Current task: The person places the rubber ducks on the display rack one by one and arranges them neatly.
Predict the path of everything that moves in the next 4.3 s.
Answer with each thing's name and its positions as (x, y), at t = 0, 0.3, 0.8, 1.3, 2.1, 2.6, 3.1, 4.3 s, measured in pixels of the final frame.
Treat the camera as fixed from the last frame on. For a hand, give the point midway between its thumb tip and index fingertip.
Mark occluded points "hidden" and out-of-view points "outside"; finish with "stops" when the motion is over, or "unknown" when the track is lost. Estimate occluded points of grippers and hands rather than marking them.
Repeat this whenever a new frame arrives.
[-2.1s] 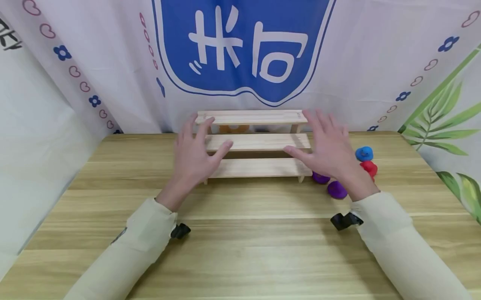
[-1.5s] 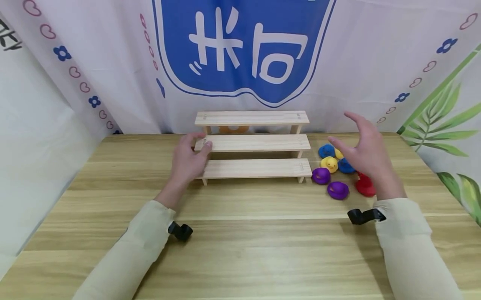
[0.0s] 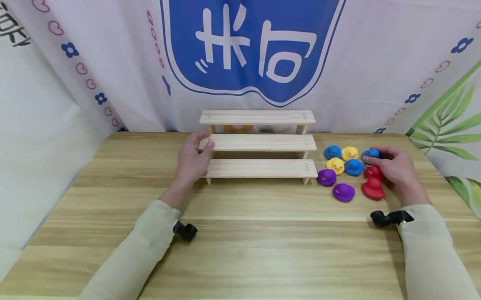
blue rubber duck: (371, 155) (371, 155) (372, 152) (372, 146) (351, 130) (309, 125) (276, 118) (228, 113)
right hand: (360, 151) (360, 151) (362, 148) (361, 143) (341, 128) (301, 124) (269, 117) (220, 112)

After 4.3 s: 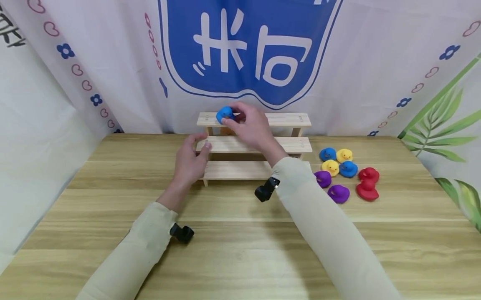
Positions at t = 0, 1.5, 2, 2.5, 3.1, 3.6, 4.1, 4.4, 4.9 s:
right hand: (217, 114) (226, 115) (253, 119) (285, 127) (312, 124) (333, 130) (341, 143) (339, 148) (339, 148)

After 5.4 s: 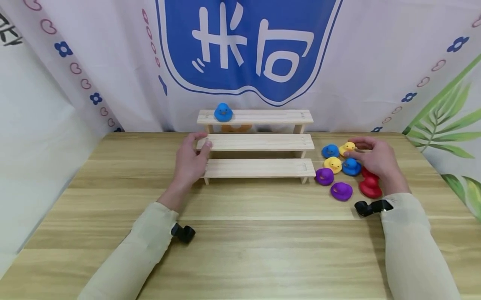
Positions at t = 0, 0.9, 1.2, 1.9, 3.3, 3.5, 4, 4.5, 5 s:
yellow rubber duck: (347, 149) (348, 142) (345, 134) (323, 125) (267, 113) stops
right hand: (339, 146) (341, 136) (338, 128) (316, 121) (259, 109) (258, 109) (260, 109) (275, 112) (307, 117)

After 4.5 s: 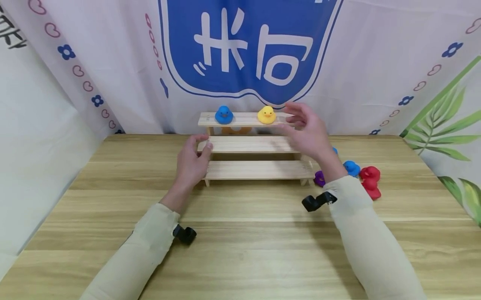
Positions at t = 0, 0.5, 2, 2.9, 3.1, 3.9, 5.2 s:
blue rubber duck: (334, 151) (334, 151) (331, 151) (325, 152) (325, 151) (324, 151) (330, 149)
right hand: (275, 114) (307, 119) (322, 144) (321, 147) (322, 147) (320, 146) (321, 143)

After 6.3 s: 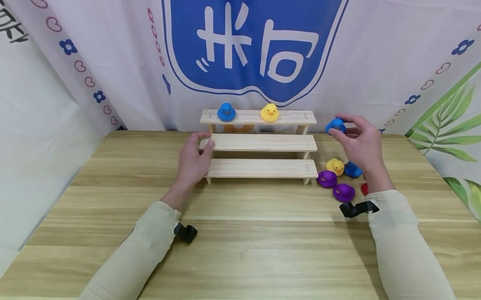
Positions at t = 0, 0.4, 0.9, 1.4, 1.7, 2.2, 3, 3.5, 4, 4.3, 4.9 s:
blue rubber duck: (335, 127) (332, 121) (321, 117) (306, 112) (302, 112) stops
right hand: (326, 121) (323, 117) (313, 113) (300, 109) (295, 109) (295, 112) (294, 114) (298, 113) (320, 120) (338, 128) (357, 149)

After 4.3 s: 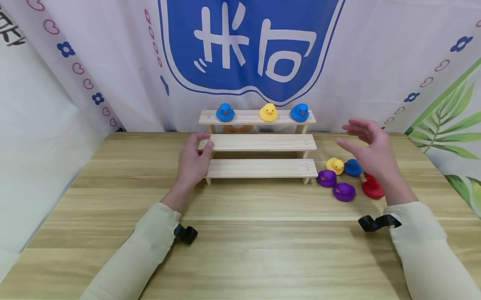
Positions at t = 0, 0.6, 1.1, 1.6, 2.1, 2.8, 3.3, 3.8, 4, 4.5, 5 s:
blue rubber duck: (353, 168) (353, 168) (353, 168) (358, 167) (358, 166) (358, 164) (361, 159) (353, 153) (347, 149) (324, 141) (291, 141)
right hand: (337, 127) (357, 147) (349, 158) (347, 162) (348, 161) (349, 160) (351, 155) (342, 151) (337, 146) (315, 140) (282, 139)

